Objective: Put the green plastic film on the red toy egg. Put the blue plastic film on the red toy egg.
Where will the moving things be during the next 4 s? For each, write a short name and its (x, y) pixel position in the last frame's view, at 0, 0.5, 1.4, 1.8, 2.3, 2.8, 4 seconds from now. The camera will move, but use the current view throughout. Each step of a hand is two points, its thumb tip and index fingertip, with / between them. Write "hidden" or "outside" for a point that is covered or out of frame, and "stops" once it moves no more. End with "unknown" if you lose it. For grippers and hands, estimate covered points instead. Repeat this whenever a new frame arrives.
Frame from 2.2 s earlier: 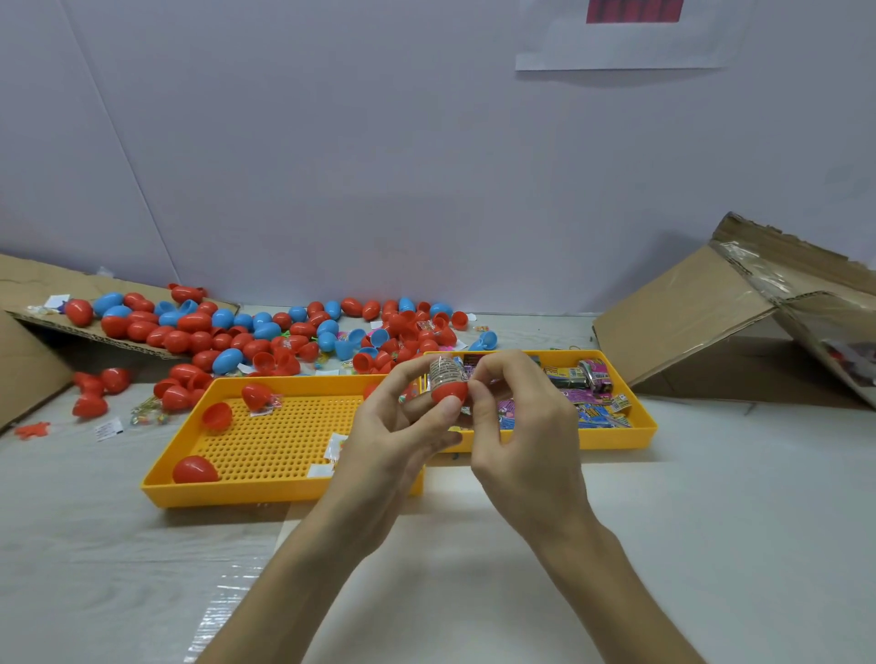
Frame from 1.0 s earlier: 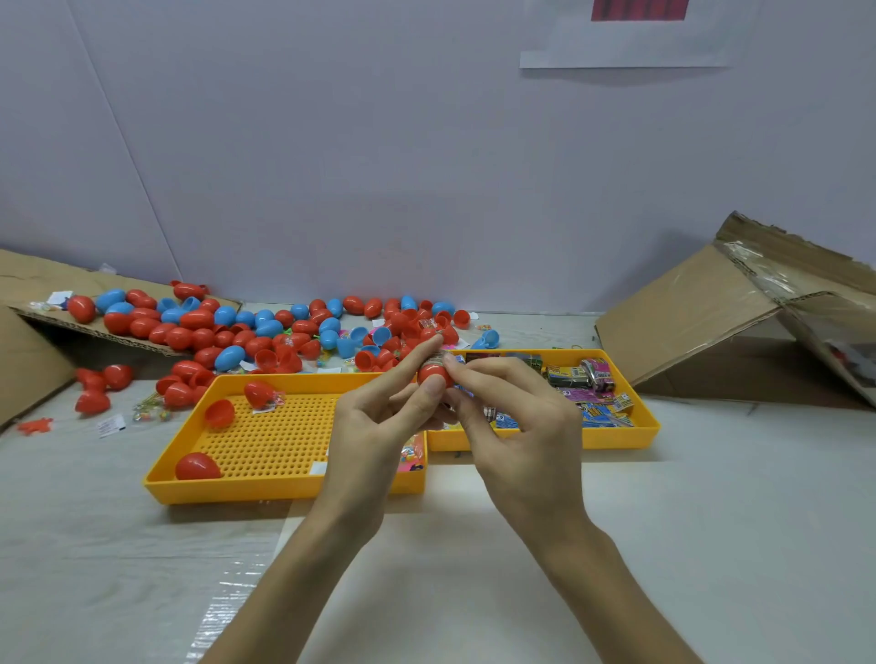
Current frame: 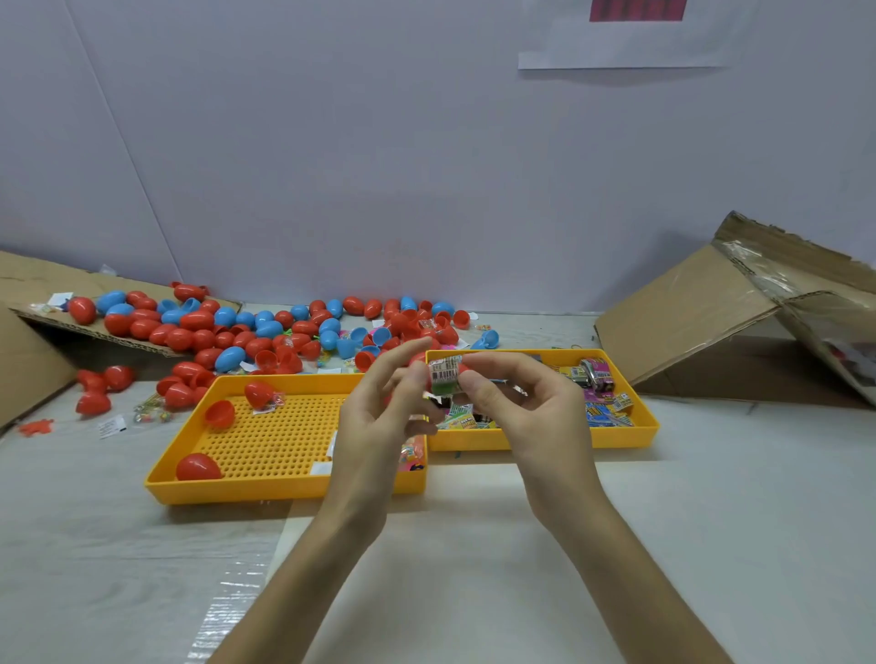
red toy egg: (446, 374) (449, 379) (451, 384) (480, 375) (843, 275) hidden hidden
green plastic film sleeve: (445, 375) (444, 379) (451, 382) (485, 375) (845, 278) hidden hidden
red egg half with toy packet: (260, 396) (260, 396) (260, 396) (260, 396) (260, 396) (265, 398) (318, 419)
left hand: (427, 361)/(438, 335) (445, 384)/(452, 345) (458, 405)/(451, 362) (388, 404)/(379, 371) (269, 418)/(253, 382) (297, 405)/(275, 374) (340, 422)/(336, 396)
right hand: (464, 373)/(463, 359) (468, 369)/(459, 360) (478, 357)/(465, 362) (499, 364)/(501, 361) (676, 301)/(665, 289) (550, 398)/(539, 399) (555, 398)/(541, 399)

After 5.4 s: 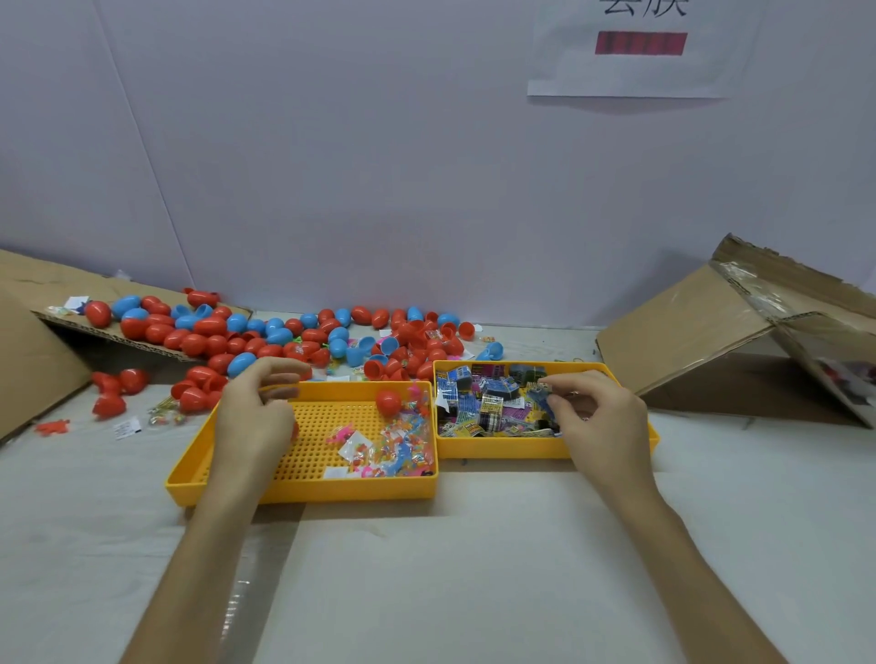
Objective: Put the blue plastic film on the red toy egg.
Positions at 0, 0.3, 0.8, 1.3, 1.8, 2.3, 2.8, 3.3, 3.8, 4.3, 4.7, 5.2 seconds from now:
red toy egg: (289, 430) (364, 448) (370, 452) (392, 416) (440, 428) (444, 448) (409, 417) (424, 430) (430, 434) (424, 428) (432, 420) (436, 427)
blue plastic film sleeve: (542, 400) (541, 396) (542, 396) (522, 395) (477, 420) (486, 435) (456, 407) (468, 413) (474, 413) (473, 408) (470, 409) (465, 411)
left hand: (271, 415)/(304, 371) (323, 391)/(346, 370) (388, 420)/(386, 421) (417, 410)/(420, 399) (472, 421)/(480, 414) (481, 441)/(483, 452) (446, 400)/(451, 397) (461, 416)/(468, 407) (464, 420)/(469, 401) (461, 412)/(469, 398) (437, 380)/(453, 388) (447, 383)/(466, 392)
right hand: (555, 396)/(542, 383) (553, 386)/(541, 380) (557, 386)/(546, 379) (530, 387)/(524, 378) (479, 410)/(473, 382) (481, 411)/(466, 392) (473, 411)/(465, 402) (464, 410)/(475, 397) (476, 406)/(484, 390) (478, 407)/(482, 392) (484, 412)/(485, 389) (479, 411)/(477, 386)

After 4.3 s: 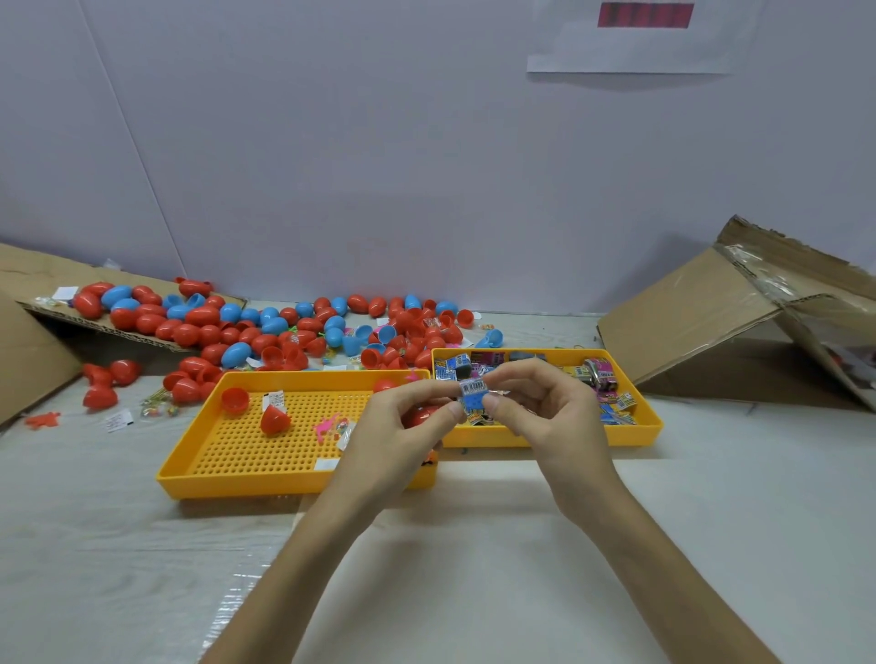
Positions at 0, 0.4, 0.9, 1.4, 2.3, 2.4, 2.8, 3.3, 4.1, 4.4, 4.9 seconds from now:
red toy egg: (423, 416) (431, 409) (435, 416) (434, 413) (428, 417) (429, 411) (450, 387) (448, 385) (445, 391) (448, 395) (459, 397)
blue plastic film sleeve: (474, 396) (470, 396) (465, 399) (467, 400) (455, 409) (454, 408) (475, 387) (474, 386) (471, 387) (471, 387) (483, 380)
left hand: (461, 400)/(469, 385) (436, 367)/(452, 375) (446, 370)/(466, 380) (433, 365)/(465, 375) (461, 381)/(442, 395) (458, 379)/(443, 388) (461, 386)/(464, 355) (452, 388)/(463, 356) (460, 395)/(473, 363) (464, 400)/(473, 371) (471, 396)/(468, 371)
right hand: (478, 395)/(483, 379) (484, 400)/(486, 375) (479, 398)/(477, 373) (487, 398)/(476, 355) (459, 409)/(459, 398) (460, 405)/(460, 398) (483, 383)/(484, 377) (482, 384)/(483, 380) (483, 389)/(478, 384) (481, 387)/(477, 385) (488, 377)/(507, 358)

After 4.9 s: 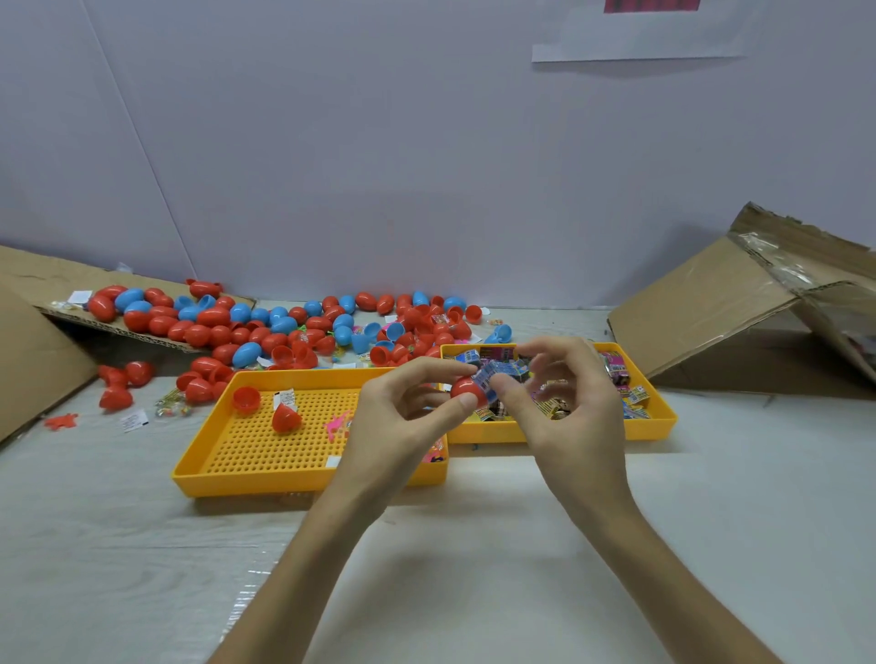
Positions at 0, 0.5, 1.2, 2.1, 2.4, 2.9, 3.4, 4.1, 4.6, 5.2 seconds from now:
red toy egg: (468, 393) (476, 382) (485, 383) (480, 379) (480, 382) (474, 383) (478, 381) stops
blue plastic film sleeve: (493, 375) (475, 360) (481, 361) (474, 361) (476, 362) (467, 365) (474, 365) stops
left hand: (481, 392)/(477, 366) (473, 387)/(470, 366) (475, 388)/(479, 367) (466, 380)/(495, 375) (467, 376)/(502, 373) (463, 382)/(495, 376) (466, 385)/(500, 382) (469, 380)/(500, 374) (470, 378)/(502, 375) (462, 368)/(502, 364)
right hand: (498, 372)/(516, 353) (471, 403)/(494, 363) (481, 396)/(501, 361) (476, 395)/(497, 357) (484, 398)/(495, 371) (475, 400)/(489, 362) (484, 397)/(494, 372) (489, 390)/(494, 354) (489, 388)/(498, 357) (480, 394)/(494, 352)

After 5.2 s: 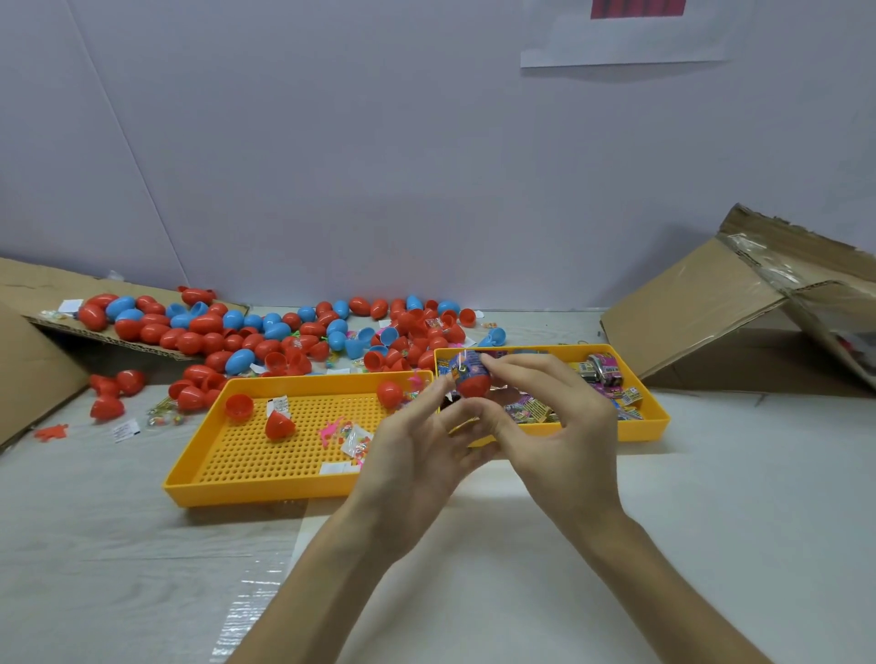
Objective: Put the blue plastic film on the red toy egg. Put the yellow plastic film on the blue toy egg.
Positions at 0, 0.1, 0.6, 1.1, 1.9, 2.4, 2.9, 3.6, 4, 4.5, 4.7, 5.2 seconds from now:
blue plastic film sleeve: (468, 367) (463, 372) (464, 377) (462, 368) (465, 376) (470, 375) (475, 380) (476, 384) (469, 383) (463, 377) (471, 379) (475, 381)
left hand: (454, 373)/(493, 368) (452, 367)/(475, 351) (460, 376)/(481, 357) (456, 372)/(470, 343) (453, 369)/(479, 355) (461, 376)/(474, 352) (490, 410)/(479, 357) (491, 414)/(483, 361) (489, 407)/(476, 351) (466, 394)/(470, 342) (479, 393)/(478, 351) (479, 391)/(481, 356)
right hand: (472, 398)/(485, 356) (469, 404)/(479, 362) (475, 405)/(477, 370) (470, 403)/(486, 350) (488, 388)/(489, 375) (498, 383)/(494, 384) (505, 387)/(506, 394) (502, 393)/(503, 399) (491, 394)/(493, 403) (489, 377)/(485, 371) (493, 375)/(490, 378) (496, 373)/(495, 381)

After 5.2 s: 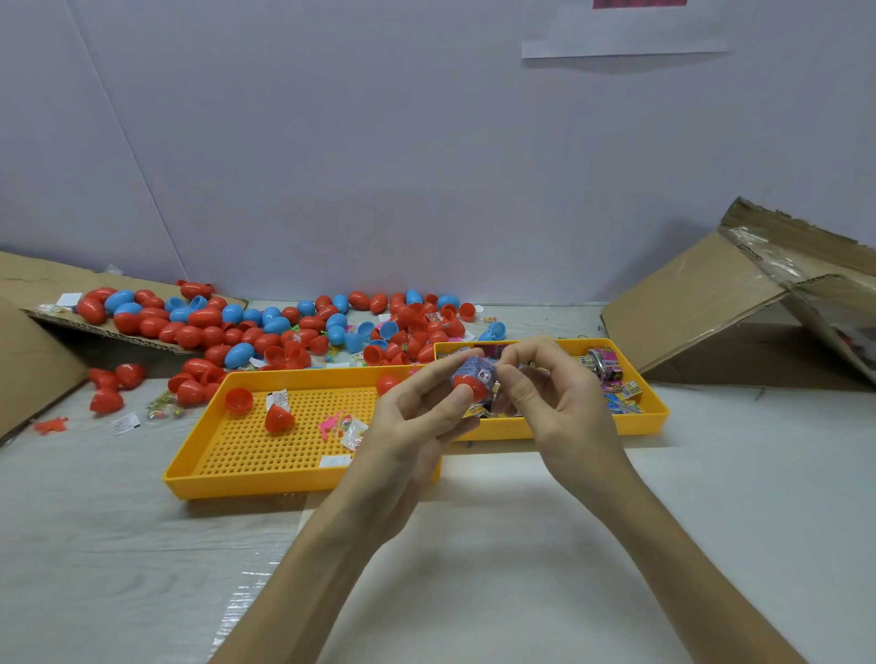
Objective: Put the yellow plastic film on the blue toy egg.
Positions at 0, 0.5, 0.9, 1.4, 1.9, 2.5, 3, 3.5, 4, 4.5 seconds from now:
red toy egg: (474, 379) (459, 366) (470, 369) (524, 356) (836, 230) hidden hidden hidden hidden hidden
blue plastic film sleeve: (475, 374) (464, 361) (477, 365) (521, 351) (835, 236) hidden hidden hidden hidden hidden
stack of yellow plastic films: hidden hidden hidden hidden hidden (573, 363) (591, 358) (507, 473) stops
left hand: (478, 384)/(481, 348) (450, 365)/(469, 335) (457, 363)/(477, 340) (413, 378)/(421, 364) (394, 398)/(403, 376) (395, 395)/(401, 380) (406, 393)/(412, 375) (501, 477)/(514, 395) (500, 471)/(514, 405) (501, 471)/(512, 412)
right hand: (496, 366)/(494, 374) (481, 387)/(479, 355) (474, 392)/(478, 341) (530, 352)/(519, 343) (714, 239)/(690, 237) (570, 370)/(560, 353) (549, 360)/(548, 344) (525, 491)/(499, 452) (531, 482)/(516, 467) (534, 491)/(533, 482)

